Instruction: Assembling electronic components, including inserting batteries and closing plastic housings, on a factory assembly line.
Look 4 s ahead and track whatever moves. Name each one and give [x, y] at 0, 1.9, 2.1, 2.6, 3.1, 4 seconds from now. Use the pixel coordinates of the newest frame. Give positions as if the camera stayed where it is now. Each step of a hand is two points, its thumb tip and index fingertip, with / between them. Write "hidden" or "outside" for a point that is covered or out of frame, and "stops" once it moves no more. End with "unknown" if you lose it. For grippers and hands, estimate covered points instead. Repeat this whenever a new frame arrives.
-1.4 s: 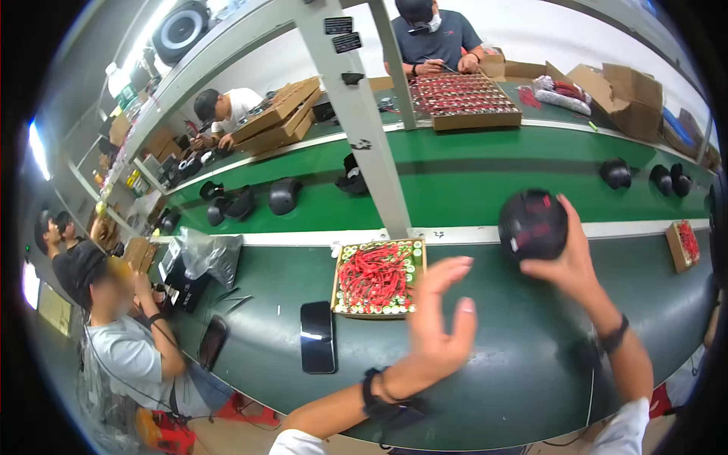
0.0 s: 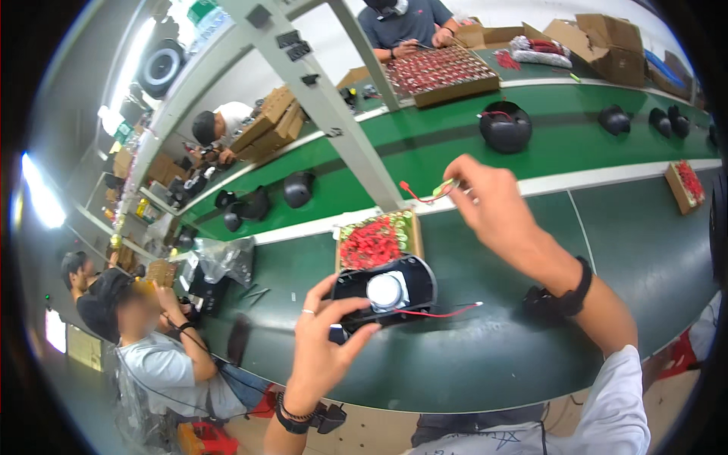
black housing half with speaker: [384, 291] [516, 232] [498, 142] [531, 132] stops
black housing half with speaker: [255, 205] [255, 205] [255, 205] [265, 206] [286, 194] [505, 305]
left hand: [375, 331]/[363, 304] [499, 293]/[471, 240] [493, 288]/[470, 244] [265, 218]/[248, 208] [289, 216]/[278, 209] [486, 327]/[492, 303]
right hand: [447, 189]/[451, 179] [526, 265]/[532, 208] [504, 162]/[522, 129] [478, 240]/[483, 192] [422, 244]/[422, 236] [438, 244]/[436, 228]

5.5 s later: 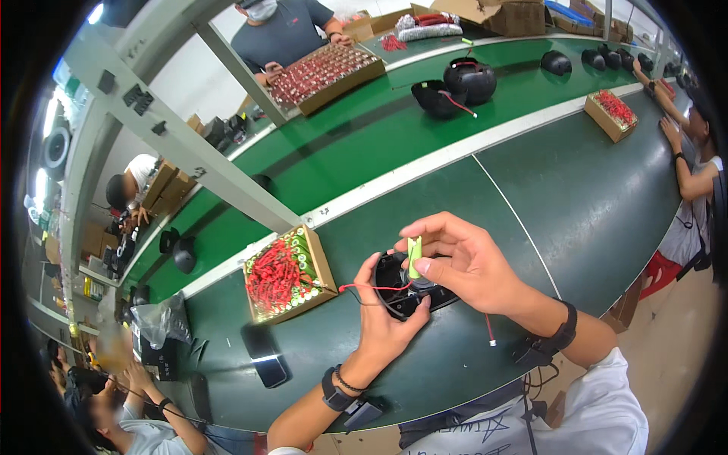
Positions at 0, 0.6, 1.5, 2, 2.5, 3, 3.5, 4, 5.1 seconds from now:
green battery with red lead: [415, 257] [440, 276] [415, 306] [401, 299] [398, 299] [386, 296] [384, 297] [382, 302] [391, 282]
left hand: [429, 302]/[378, 253] [433, 311]/[382, 257] [440, 317]/[386, 259] [419, 313]/[390, 254] [399, 300]/[385, 253] [395, 342]/[371, 290] [369, 309]/[363, 302] [389, 319]/[385, 321] [399, 318]/[395, 304]
right hand: [418, 264]/[409, 242] [434, 279]/[432, 248] [424, 313]/[408, 301] [435, 314]/[416, 249] [426, 315]/[414, 251] [419, 312]/[391, 253] [418, 315]/[391, 256] [417, 319]/[391, 258] [408, 304]/[402, 234]

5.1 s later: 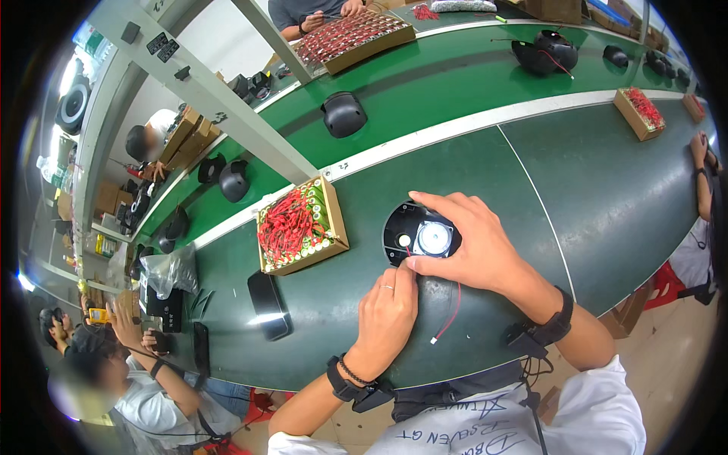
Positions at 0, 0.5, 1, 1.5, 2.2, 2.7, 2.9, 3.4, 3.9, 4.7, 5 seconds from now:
black housing half with speaker: [422, 237] [427, 230] [404, 228] [396, 229] [375, 215] [378, 221] [389, 237] [411, 242] [408, 234] [417, 246] [417, 244]
green battery with red lead: [405, 241] [410, 232] [390, 235] [391, 249] [354, 229] [344, 206] hidden hidden hidden hidden hidden
black domed housing cover: [344, 114] [344, 114] [344, 114] [344, 114] [344, 114] [344, 114] [344, 114] [387, 90] [458, 200] [467, 218] [468, 215]
left hand: [408, 280]/[406, 265] [423, 249]/[401, 196] [408, 244]/[362, 196] [413, 254]/[346, 210] [375, 228]/[311, 202] [330, 215]/[332, 191] [378, 209]/[369, 187] [417, 215]/[413, 187] [416, 216]/[422, 184] [424, 223]/[436, 195] [424, 222]/[435, 196]
right hand: [419, 265]/[421, 193] [419, 251]/[446, 175] [435, 253]/[442, 186] [441, 232]/[441, 228] [419, 256]/[426, 253] [419, 289]/[409, 277] [444, 151]/[441, 144] [394, 125]/[381, 80] [454, 286]/[449, 182] [457, 300]/[457, 200] [459, 298]/[459, 196]

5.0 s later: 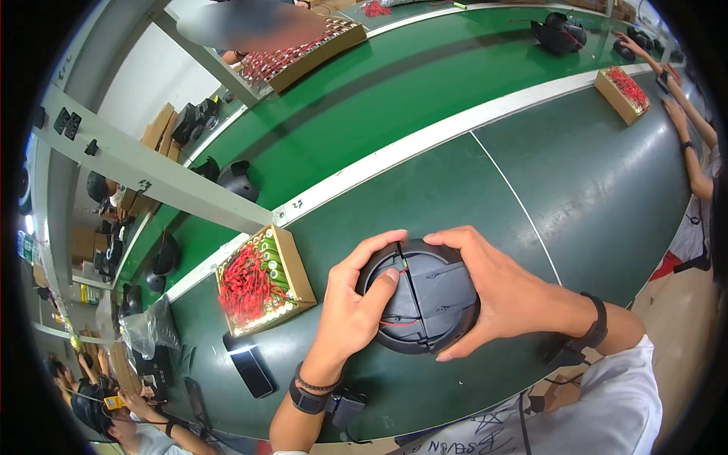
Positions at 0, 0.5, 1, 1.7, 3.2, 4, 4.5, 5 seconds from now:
black housing half with speaker: [388, 298] [387, 296] [390, 297] [397, 302] [386, 278] [388, 306] [394, 305] [386, 315]
black domed housing cover: [444, 295] [442, 290] [437, 291] [435, 292] [423, 252] [425, 259] [431, 259] [424, 266]
left hand: [393, 272]/[403, 236] [393, 270]/[401, 234] [397, 272]/[405, 234] [372, 262]/[399, 243] [320, 242]/[365, 215] [322, 257]/[364, 219] [325, 263]/[368, 219] [320, 263]/[364, 219]
right hand: [444, 349]/[431, 238] [443, 346]/[429, 232] [443, 348]/[427, 235] [443, 358]/[433, 242] [396, 335]/[451, 200] [399, 344]/[434, 206] [403, 339]/[435, 204] [417, 338]/[421, 211]

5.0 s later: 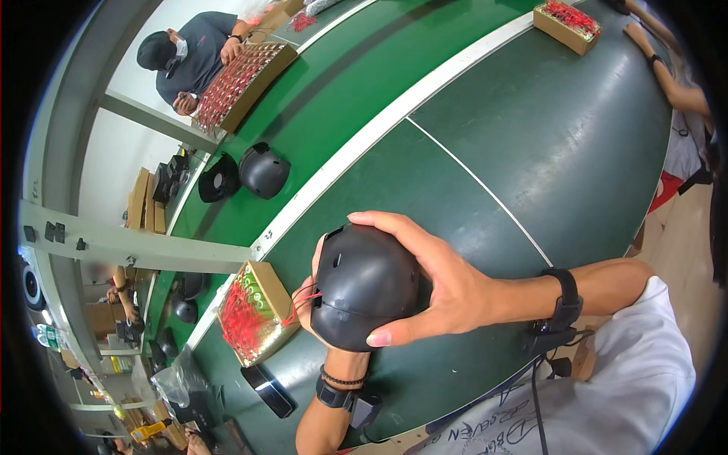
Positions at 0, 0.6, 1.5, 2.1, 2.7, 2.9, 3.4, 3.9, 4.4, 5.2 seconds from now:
black housing half with speaker: [357, 323] [365, 295] [392, 296] [389, 300] [383, 312] [376, 325] [374, 337] [373, 334] stops
green battery with red lead: hidden hidden [359, 282] [357, 285] [353, 297] [351, 308] [354, 316] [355, 313] [357, 310] [358, 304]
black domed housing cover: [369, 273] [363, 252] [337, 115] [320, 76] stops
black domed housing cover: [264, 171] [264, 171] [264, 171] [277, 138] [399, 188] stops
left hand: [295, 286]/[324, 235] [294, 283]/[314, 235] [354, 300]/[339, 261] [352, 300]/[334, 263] [348, 310]/[331, 266] [339, 340]/[330, 291] [349, 334]/[328, 321] [351, 335]/[345, 328] [351, 331]/[345, 327] [348, 318]/[341, 275]
right hand: [377, 343]/[355, 220] [376, 332]/[367, 206] [385, 86]/[391, 93] [287, 164]/[265, 133] [393, 310]/[339, 227] [401, 379]/[337, 284] [396, 373]/[339, 288] unknown

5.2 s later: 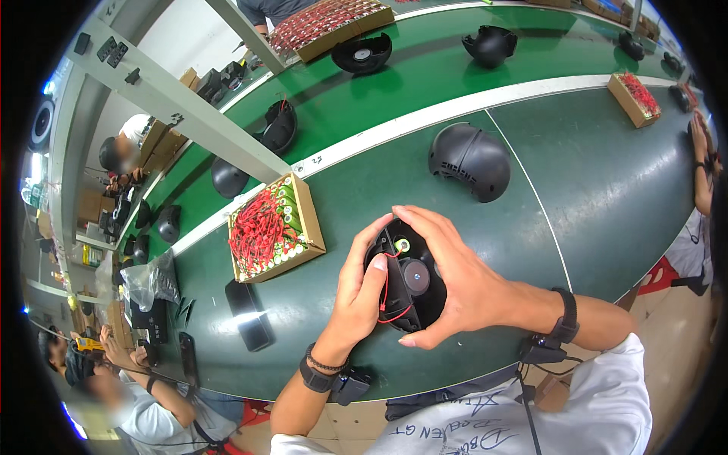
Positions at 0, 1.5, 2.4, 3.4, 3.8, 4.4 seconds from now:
black housing half with speaker: [406, 275] [424, 265] [422, 266] [402, 249] [393, 241] [429, 235]
green battery with red lead: [402, 246] [433, 232] hidden hidden hidden hidden
black domed housing cover: [470, 162] [476, 260] [466, 263] [436, 225] [427, 215] [465, 188]
left hand: [383, 257]/[387, 217] [413, 240]/[428, 205] [406, 225]/[431, 202] [350, 198]/[391, 191] [335, 204]/[372, 192] [372, 201]/[400, 160]
right hand: [408, 339]/[407, 206] [480, 315]/[455, 193] [469, 328]/[444, 208] [415, 306]/[466, 176] [403, 286]/[452, 155] [493, 184]/[479, 152]

